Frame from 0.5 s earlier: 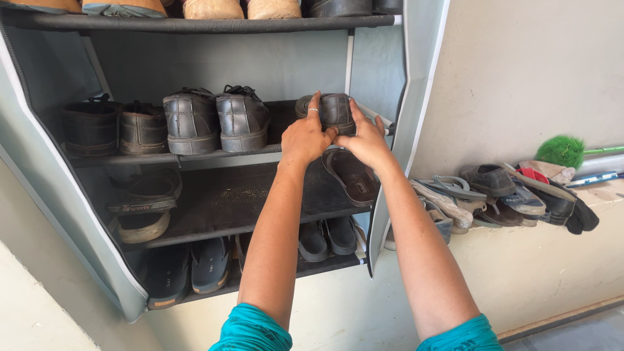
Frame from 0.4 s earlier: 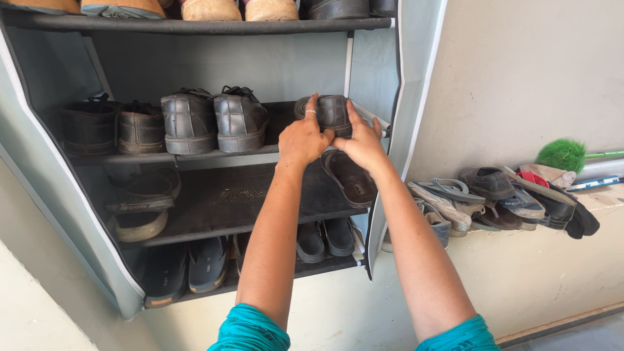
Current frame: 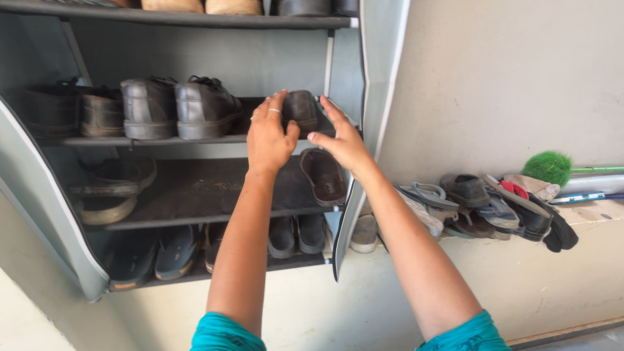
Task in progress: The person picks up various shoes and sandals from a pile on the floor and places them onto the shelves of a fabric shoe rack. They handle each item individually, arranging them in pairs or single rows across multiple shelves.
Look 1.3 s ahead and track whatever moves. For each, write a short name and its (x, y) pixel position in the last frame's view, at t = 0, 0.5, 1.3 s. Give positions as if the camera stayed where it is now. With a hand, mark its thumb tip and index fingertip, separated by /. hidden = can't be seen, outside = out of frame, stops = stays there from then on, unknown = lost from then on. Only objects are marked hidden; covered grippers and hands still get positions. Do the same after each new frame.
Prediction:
left hand: (291, 124)/(282, 92) (392, 120)/(407, 101) (437, 188)/(429, 181)
right hand: (310, 137)/(322, 97) (428, 121)/(409, 106) (483, 192)/(480, 186)

